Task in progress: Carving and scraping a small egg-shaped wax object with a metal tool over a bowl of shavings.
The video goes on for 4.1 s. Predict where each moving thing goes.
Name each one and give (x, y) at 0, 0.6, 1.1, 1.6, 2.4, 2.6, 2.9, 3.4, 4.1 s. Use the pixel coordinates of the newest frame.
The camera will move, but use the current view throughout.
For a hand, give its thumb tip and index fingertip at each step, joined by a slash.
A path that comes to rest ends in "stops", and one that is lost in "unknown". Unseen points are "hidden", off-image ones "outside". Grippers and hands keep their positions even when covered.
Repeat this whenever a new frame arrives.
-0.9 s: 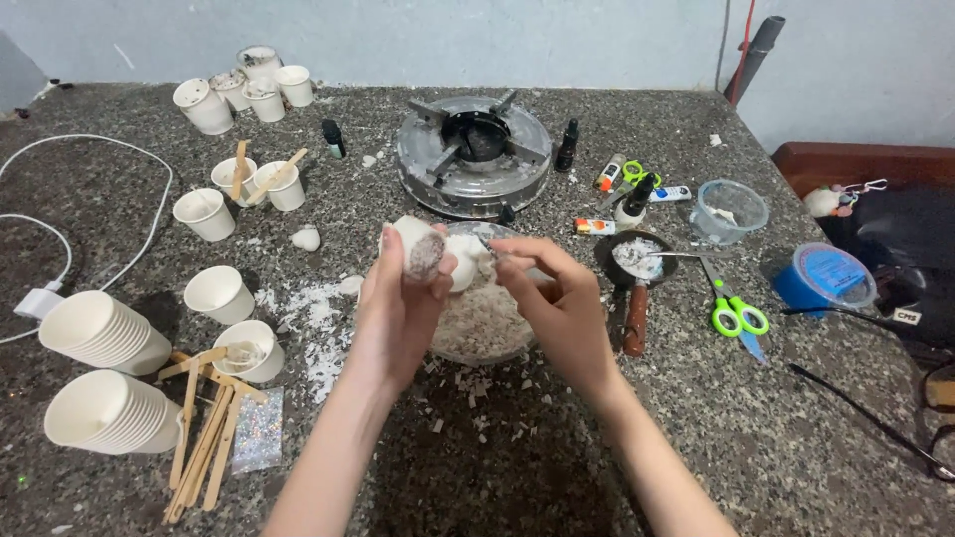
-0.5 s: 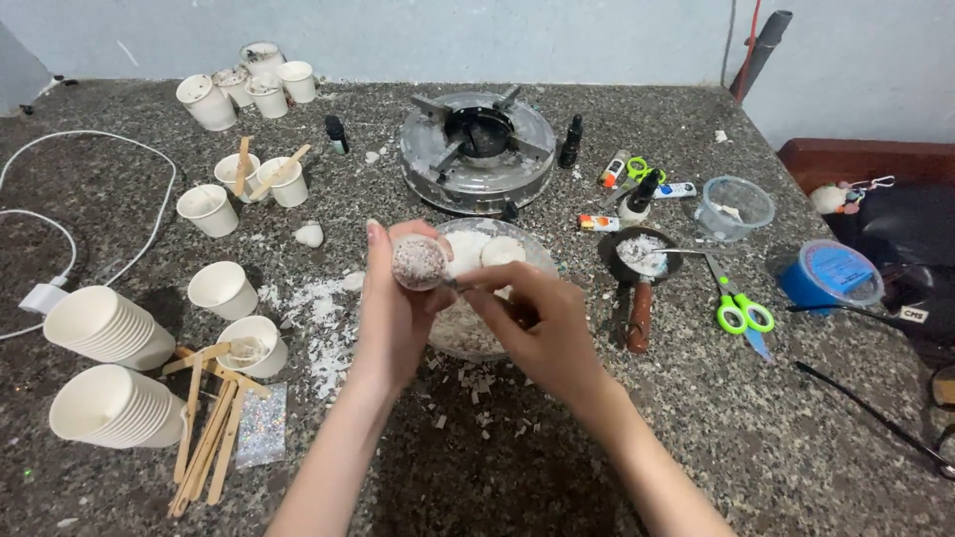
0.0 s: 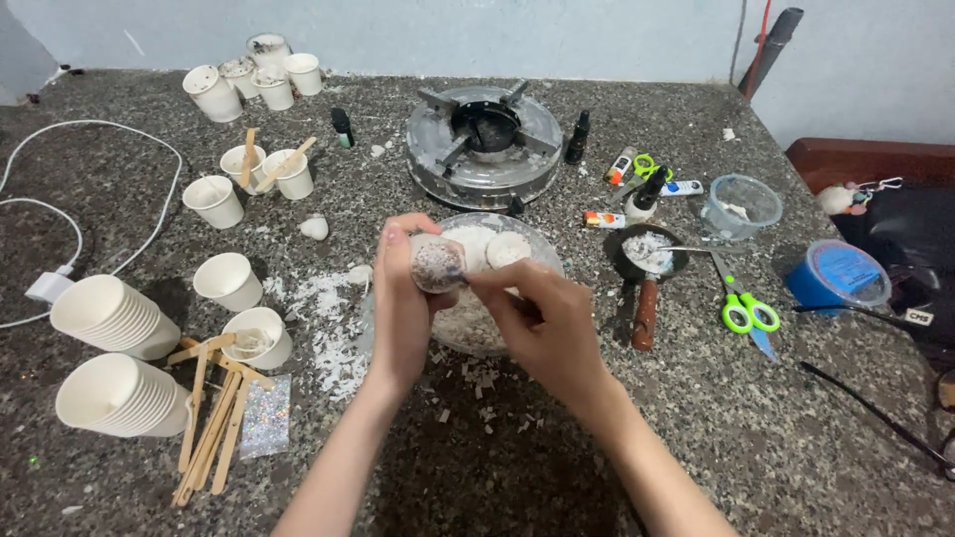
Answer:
small metal carving blade: (469, 279) (491, 249) (460, 287) (462, 290) (464, 294) (464, 284) hidden hidden hidden
left hand: (388, 228)/(439, 235) (408, 224)/(446, 233) (412, 222)/(440, 234) (417, 231)/(452, 246) (407, 228)/(454, 249) (413, 230)/(455, 252) (403, 231)/(447, 248) (408, 227)/(454, 246) (415, 234)/(458, 253)
right hand: (478, 282)/(468, 279) (503, 260)/(498, 256) (472, 295)/(462, 254) (470, 298)/(458, 254) (466, 302)/(454, 266) (476, 291)/(458, 269) (471, 297)/(456, 264) (471, 290)/(456, 267) (474, 286)/(456, 268)

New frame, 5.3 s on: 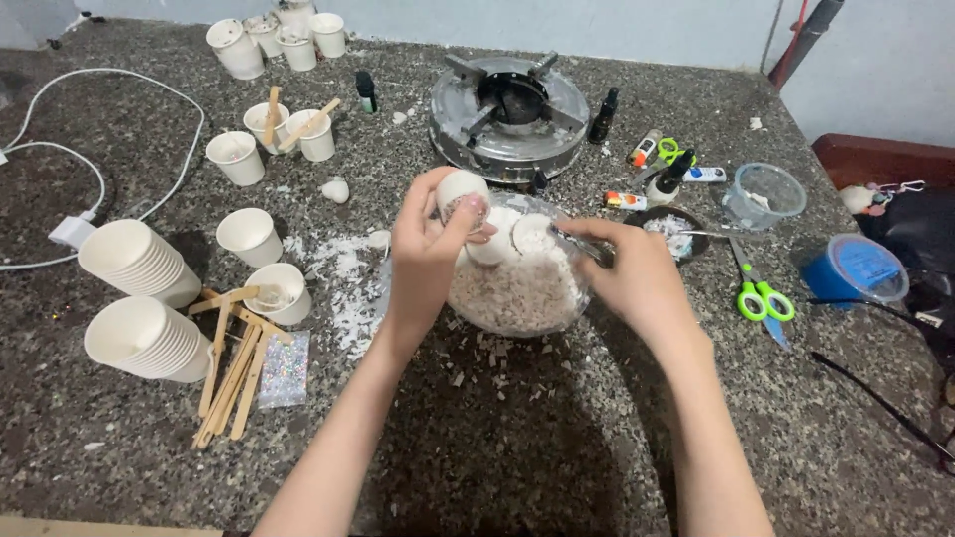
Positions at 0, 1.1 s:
egg-shaped speckled white wax piece: (461, 195) (488, 203)
small metal carving blade: (579, 243) (526, 227)
clear bowl of wax shavings: (515, 265) (520, 308)
right hand: (572, 270)/(550, 233) (522, 242)/(518, 190)

